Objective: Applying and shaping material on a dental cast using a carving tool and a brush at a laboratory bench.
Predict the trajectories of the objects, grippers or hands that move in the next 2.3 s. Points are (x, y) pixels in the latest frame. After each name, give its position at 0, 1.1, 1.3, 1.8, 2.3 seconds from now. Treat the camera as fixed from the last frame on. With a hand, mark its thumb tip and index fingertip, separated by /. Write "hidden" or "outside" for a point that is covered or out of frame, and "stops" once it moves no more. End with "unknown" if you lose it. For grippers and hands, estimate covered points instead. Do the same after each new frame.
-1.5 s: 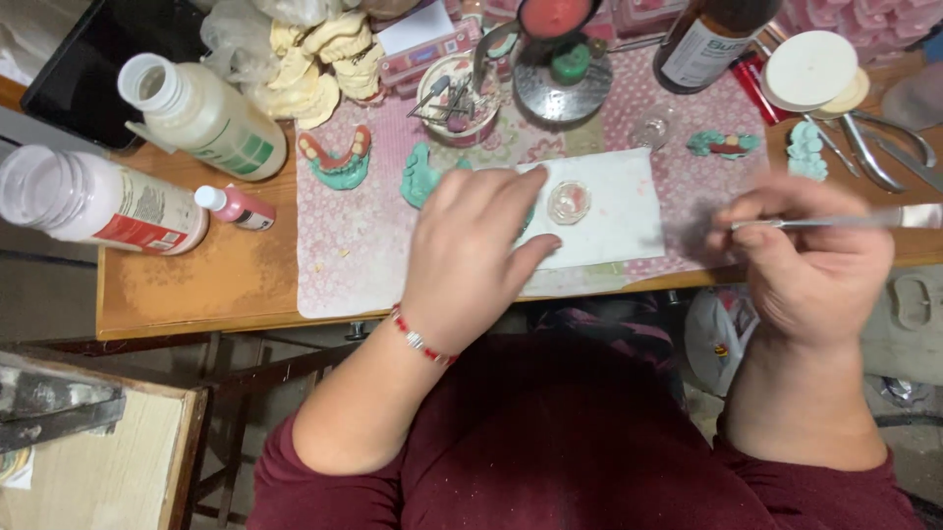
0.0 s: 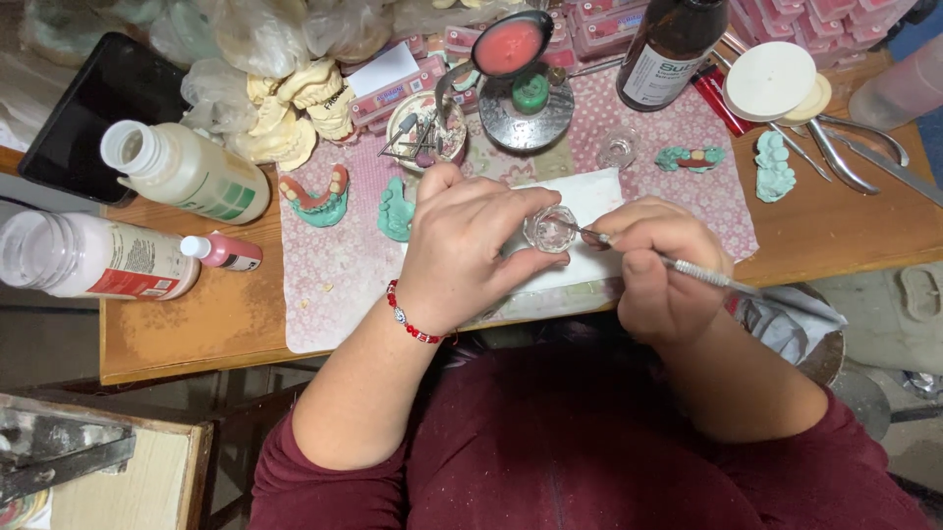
metal carving spatula: (710, 277) (818, 178) (768, 190) (695, 173) (654, 163)
left hand: (571, 257)/(550, 202) (570, 268)/(564, 216) (561, 277)/(549, 203) (307, 323)/(320, 322) (324, 294)/(318, 288)
right hand: (637, 251)/(620, 244) (822, 175)/(794, 164) (770, 189)/(756, 174) (707, 202)/(697, 187) (691, 206)/(674, 191)

